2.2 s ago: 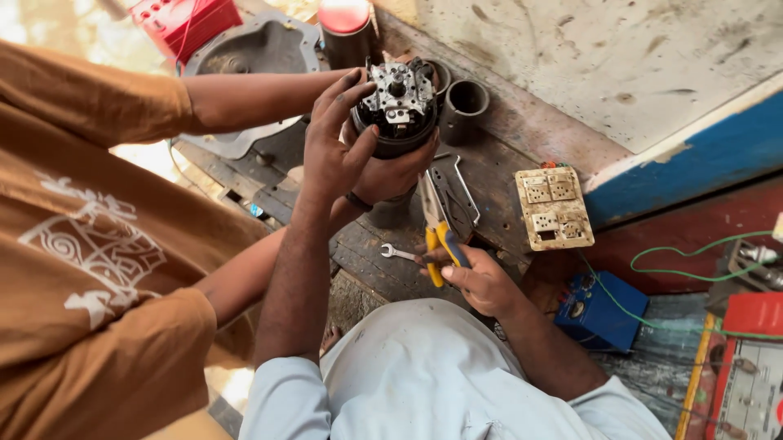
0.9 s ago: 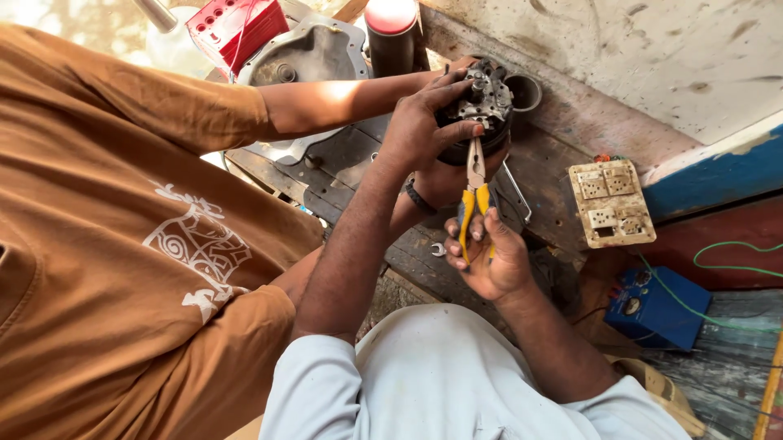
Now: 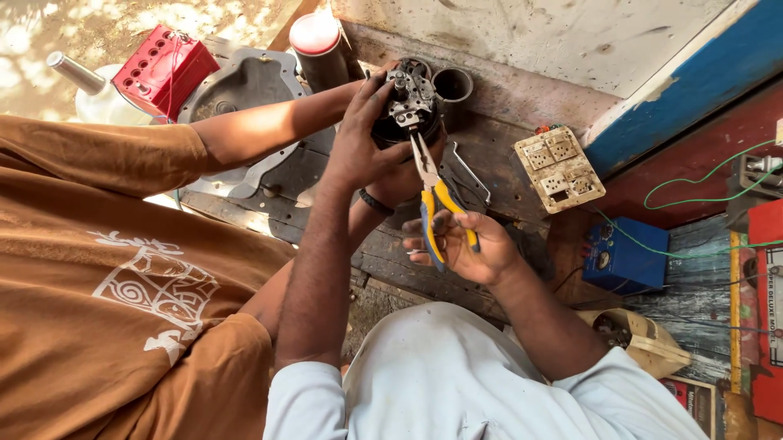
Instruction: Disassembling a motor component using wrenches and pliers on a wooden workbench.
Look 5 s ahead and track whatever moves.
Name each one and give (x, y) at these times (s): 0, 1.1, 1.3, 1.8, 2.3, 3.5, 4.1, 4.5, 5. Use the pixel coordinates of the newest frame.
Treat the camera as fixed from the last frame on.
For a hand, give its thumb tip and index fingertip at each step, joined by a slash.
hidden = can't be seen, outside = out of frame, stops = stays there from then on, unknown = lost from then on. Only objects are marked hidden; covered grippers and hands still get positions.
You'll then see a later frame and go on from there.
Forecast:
yellow-handled long-nose pliers: (433, 191) (439, 182) (435, 187) (450, 177) (451, 160) (451, 158) (415, 189) (405, 194) (408, 186)
black starter motor with metal brush plate: (406, 108) (406, 113) (407, 112) (397, 114) (401, 102) (409, 103) (399, 109) (393, 119) (393, 118)
left hand: (407, 151)/(394, 84) (410, 145)/(390, 83) (407, 142)/(390, 81) (404, 167)/(383, 84) (397, 124)/(387, 54) (400, 115)/(401, 59) (407, 125)/(387, 62) (400, 135)/(385, 94) (398, 135)/(381, 102)
right hand: (464, 219)/(432, 225) (461, 198)/(454, 218) (456, 210)/(436, 220) (454, 213)/(465, 188) (471, 194)/(482, 191) (450, 197)/(477, 194) (438, 204)/(403, 207) (429, 214)/(391, 217) (431, 198)/(403, 204)

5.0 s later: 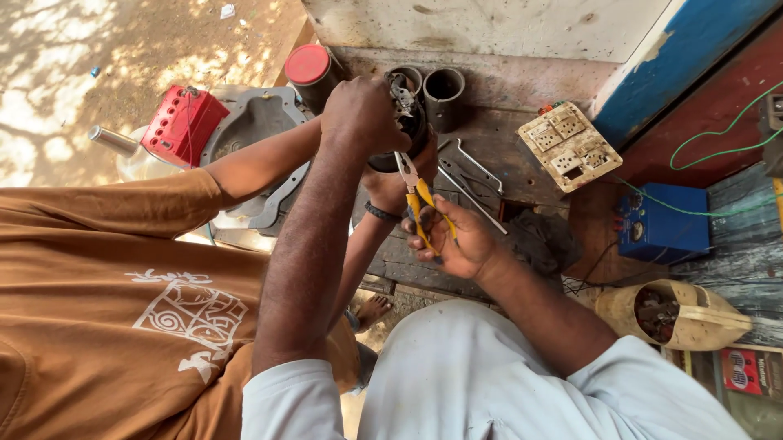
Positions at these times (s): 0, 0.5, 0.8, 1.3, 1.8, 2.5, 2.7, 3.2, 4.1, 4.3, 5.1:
yellow-handled long-nose pliers: (416, 191) (417, 189) (423, 197) (437, 184) (441, 176) (466, 227) (460, 258) (503, 271) (445, 237) (434, 217) (435, 185)
black starter motor with metal brush plate: (394, 126) (392, 122) (391, 121) (391, 125) (394, 125) (390, 142) (398, 142) (398, 142) (398, 142) (398, 142) (422, 112)
left hand: (399, 142)/(376, 114) (395, 139)/(375, 109) (392, 137)/(375, 106) (386, 140)/(373, 102) (384, 140)/(378, 99) (385, 160)/(366, 101) (415, 229)/(413, 208) (370, 179)/(421, 175) (393, 139)/(422, 120) (365, 193)/(427, 170) (430, 155)/(416, 103)
right hand: (442, 197)/(415, 209) (427, 202)/(416, 214) (441, 215)/(416, 218) (441, 213)/(446, 224) (447, 199)/(452, 214) (472, 257)/(468, 255) (475, 286)/(471, 280) (526, 297)/(505, 276) (479, 257)/(453, 272) (464, 233)/(440, 246) (458, 204)/(437, 216)

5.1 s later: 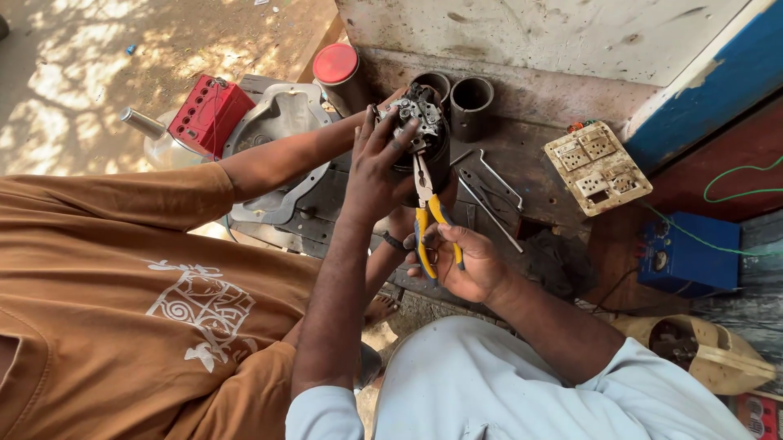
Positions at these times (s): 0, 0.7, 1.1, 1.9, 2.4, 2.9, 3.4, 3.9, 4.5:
yellow-handled long-nose pliers: (427, 207) (429, 203) (422, 203) (466, 213) (471, 185) (462, 180) (458, 162) (440, 181) (443, 178)
left hand: (426, 174)/(415, 122) (435, 168)/(422, 129) (438, 168)/(421, 126) (436, 163)/(413, 110) (396, 136)/(408, 109) (392, 127)/(417, 91) (390, 116)/(435, 80) (386, 122)/(437, 83) (384, 129)/(437, 86)
right hand: (448, 228)/(426, 238) (450, 215)/(434, 233) (442, 218)/(423, 235) (459, 244)/(460, 229) (476, 214)/(480, 199) (471, 209)/(469, 205) (468, 173)/(458, 185) (444, 211)/(436, 208) (455, 205)/(441, 206)

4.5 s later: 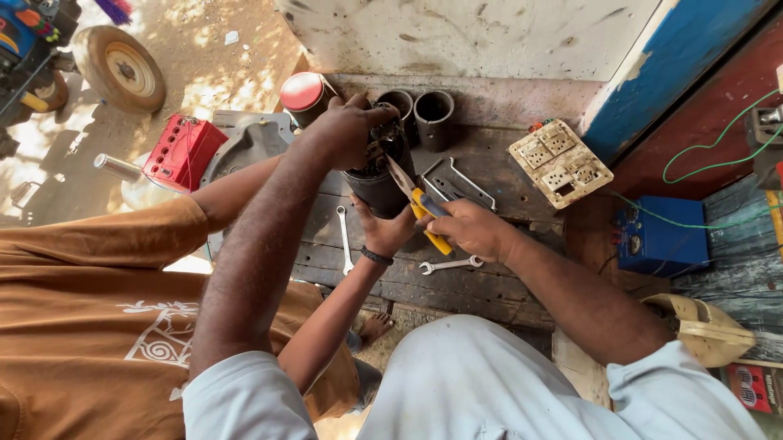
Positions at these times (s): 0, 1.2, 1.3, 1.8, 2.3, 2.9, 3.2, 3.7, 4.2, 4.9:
left hand: (353, 160)/(399, 112) (356, 166)/(401, 114) (356, 166)/(402, 114) (356, 168)/(401, 117) (359, 160)/(402, 113) (363, 162)/(407, 116) (363, 162)/(405, 116) (368, 166)/(409, 121) (366, 169)/(406, 126) (370, 171)/(407, 129)
right hand: (432, 225)/(421, 226) (430, 234)/(418, 218) (433, 231)/(420, 216) (431, 232)/(419, 212) (430, 230)/(418, 211) (428, 231)/(419, 210) (431, 234)/(421, 214) (430, 233)/(419, 220) (430, 234)/(422, 216) (432, 231)/(423, 213)

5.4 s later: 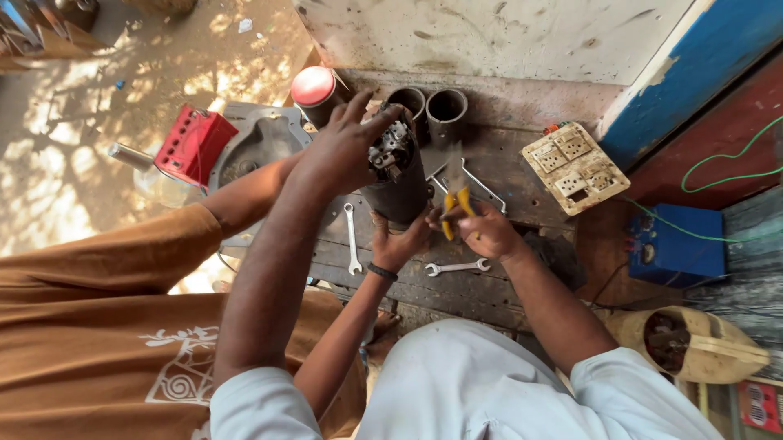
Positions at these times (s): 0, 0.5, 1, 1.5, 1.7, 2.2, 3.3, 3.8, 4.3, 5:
yellow-handled long-nose pliers: (456, 199) (495, 224) (504, 232) (507, 251) (510, 255) (514, 263) (461, 215) (451, 194) (475, 114) (449, 110)
black starter motor with metal brush plate: (393, 165) (392, 172) (398, 177) (393, 174) (390, 171) (396, 174) (384, 175) (385, 162) (398, 148) (386, 162)
left hand: (365, 175)/(400, 114) (389, 192)/(392, 178) (425, 202)/(409, 169) (380, 213)/(353, 129) (385, 197)/(365, 104) (399, 190)/(390, 123) (366, 93)/(388, 112) (351, 85)/(379, 113) (340, 143)/(341, 142) (376, 222)/(348, 200)
right hand: (457, 228)/(439, 214) (499, 255)/(484, 241) (511, 260)/(494, 247) (516, 279)/(504, 267) (514, 283)/(505, 271) (513, 288)/(508, 272) (446, 246)/(444, 235) (420, 222)/(422, 211) (451, 155)/(452, 142) (444, 147)/(439, 133)

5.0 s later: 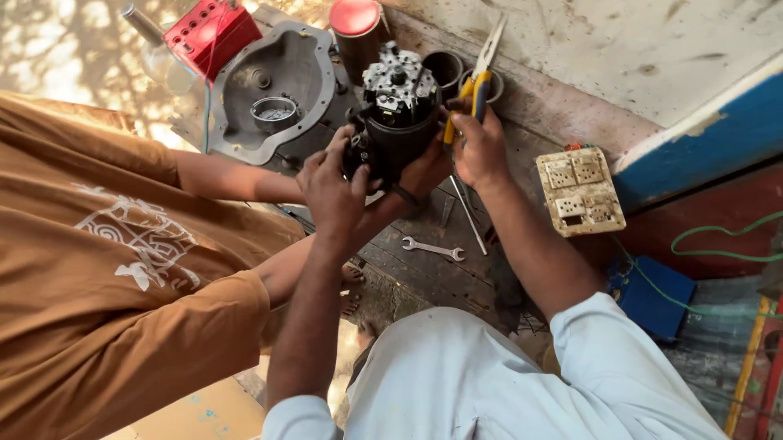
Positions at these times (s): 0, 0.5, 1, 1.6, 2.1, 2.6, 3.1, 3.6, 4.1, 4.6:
yellow-handled long-nose pliers: (477, 77) (441, 201) (401, 184) (405, 181) (410, 183) (410, 192) (428, 175) (434, 177) (437, 186) (443, 178)
black starter motor with metal brush plate: (395, 110) (390, 115) (396, 119) (405, 122) (412, 124) (409, 120) (415, 117) stops
left hand: (365, 169)/(343, 136) (374, 164)/(346, 127) (384, 154)/(388, 81) (404, 119)/(406, 69) (412, 120)/(413, 67) (408, 114)/(414, 64) (412, 113)/(414, 63) stops
right hand: (459, 115)/(459, 99) (444, 239)/(433, 221) (417, 220)/(394, 209) (404, 219)/(400, 211) (410, 221)/(400, 210) (420, 232)/(399, 220) (430, 211)/(421, 206) (423, 203)/(425, 211) (436, 216)/(428, 212) (450, 208)/(436, 203)

